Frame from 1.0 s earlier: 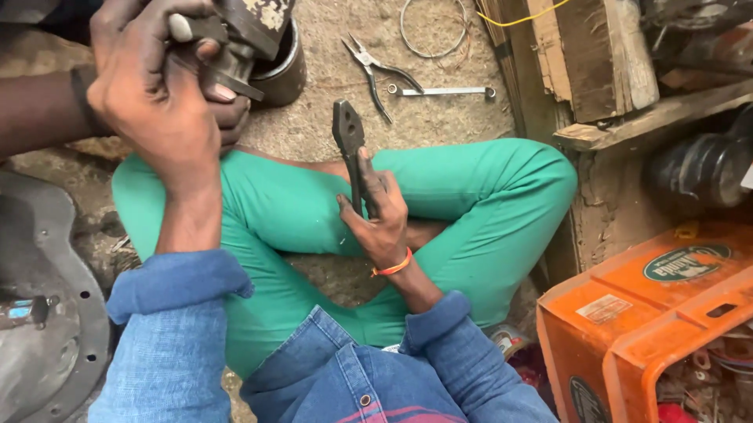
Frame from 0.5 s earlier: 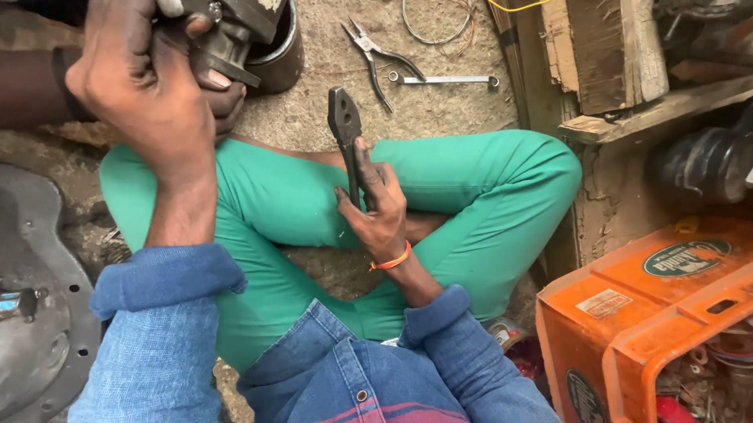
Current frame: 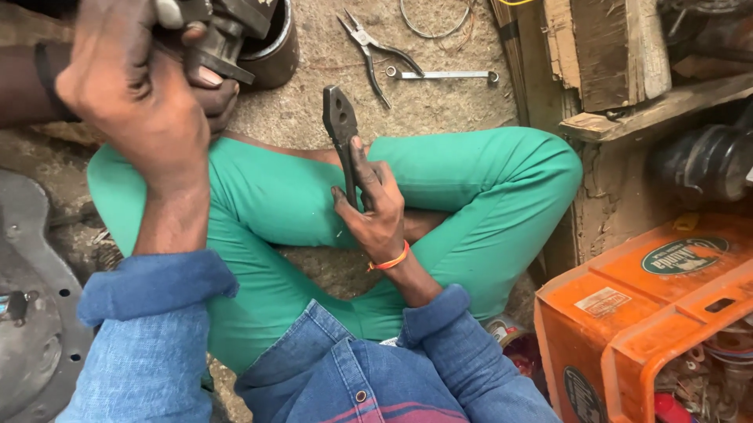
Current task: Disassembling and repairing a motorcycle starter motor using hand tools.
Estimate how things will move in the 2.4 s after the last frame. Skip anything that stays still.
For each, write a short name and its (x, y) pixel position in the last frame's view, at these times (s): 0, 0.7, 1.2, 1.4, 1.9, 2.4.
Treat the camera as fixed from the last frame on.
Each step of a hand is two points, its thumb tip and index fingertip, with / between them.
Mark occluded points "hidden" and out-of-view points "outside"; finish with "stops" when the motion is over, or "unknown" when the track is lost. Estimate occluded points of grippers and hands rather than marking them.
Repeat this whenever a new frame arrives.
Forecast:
metal starter motor: (224, 29) (223, 29) (228, 34) (220, 42) (218, 47) (224, 47)
black combination pliers: (344, 134) (340, 132) (340, 134) (334, 135) (329, 141) (333, 136)
left hand: (159, 50)/(167, 13) (157, 57)/(172, 17) (163, 70)/(176, 38) (163, 68)/(172, 38) (156, 49)/(154, 64) (153, 55)/(167, 58)
right hand: (336, 192)/(359, 139) (335, 191)/(355, 138) (334, 192)/(355, 137) (331, 193)/(350, 141) (328, 200)/(341, 145) (332, 197)/(347, 141)

